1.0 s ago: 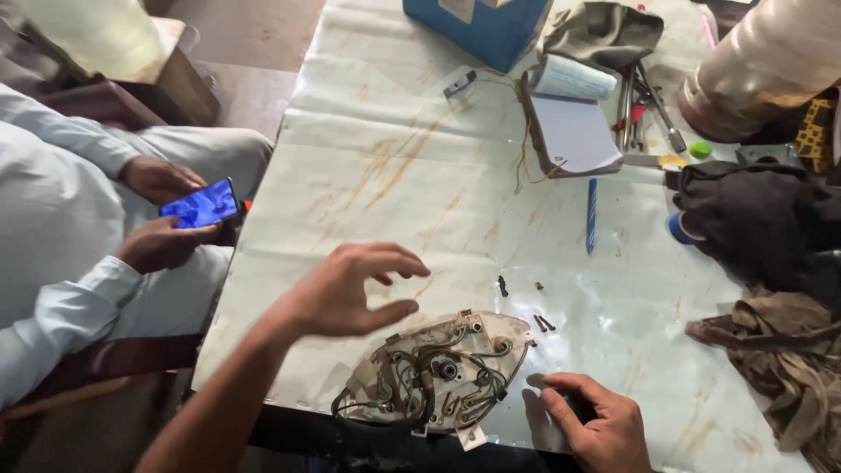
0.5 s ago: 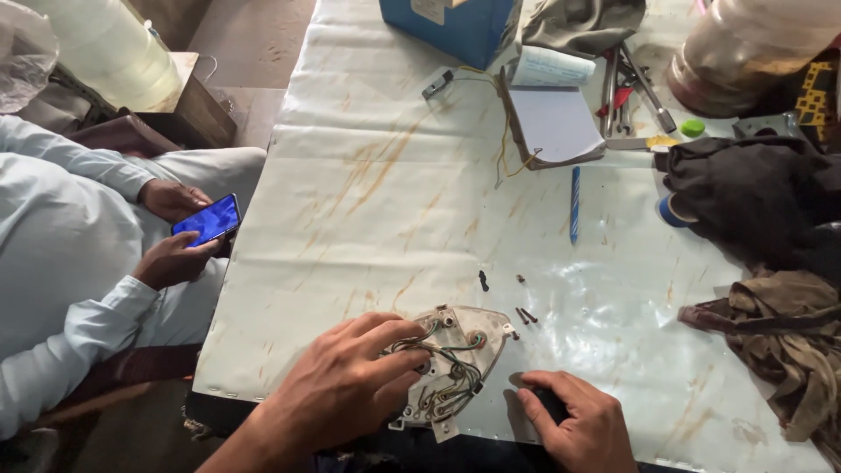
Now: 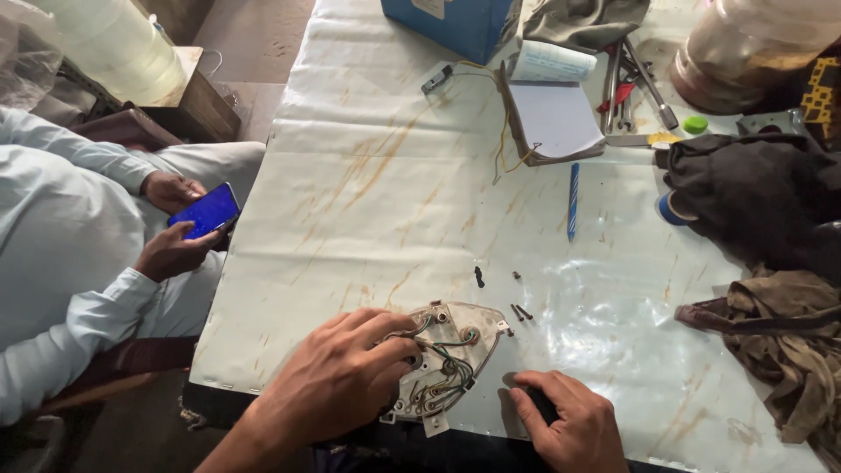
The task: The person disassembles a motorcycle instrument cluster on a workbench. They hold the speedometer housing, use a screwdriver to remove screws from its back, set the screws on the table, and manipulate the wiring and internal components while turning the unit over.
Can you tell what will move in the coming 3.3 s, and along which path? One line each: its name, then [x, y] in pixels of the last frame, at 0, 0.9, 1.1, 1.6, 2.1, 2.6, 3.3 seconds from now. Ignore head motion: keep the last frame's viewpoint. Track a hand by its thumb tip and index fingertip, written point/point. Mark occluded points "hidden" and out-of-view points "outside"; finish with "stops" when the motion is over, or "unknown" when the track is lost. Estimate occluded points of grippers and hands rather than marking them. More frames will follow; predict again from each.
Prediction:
motorcycle instrument cluster: [423, 364] [411, 368] [412, 366] [410, 365] [404, 365] [409, 354] [413, 352]
green-handled screwdriver: [541, 403] [519, 377] [520, 380] [508, 374] [560, 364] hidden hidden
left hand: [402, 373]/[411, 352] [400, 424]/[392, 342] [402, 422]/[392, 342] [401, 422]/[390, 338] [393, 427]/[370, 330] [370, 411]/[337, 331] [370, 400]/[344, 335]
right hand: [516, 394]/[521, 376] [492, 380]/[492, 381] [488, 378]/[486, 379] [472, 376]/[483, 385] [527, 352]/[516, 361] [530, 340]/[541, 333] [555, 336]/[560, 324]

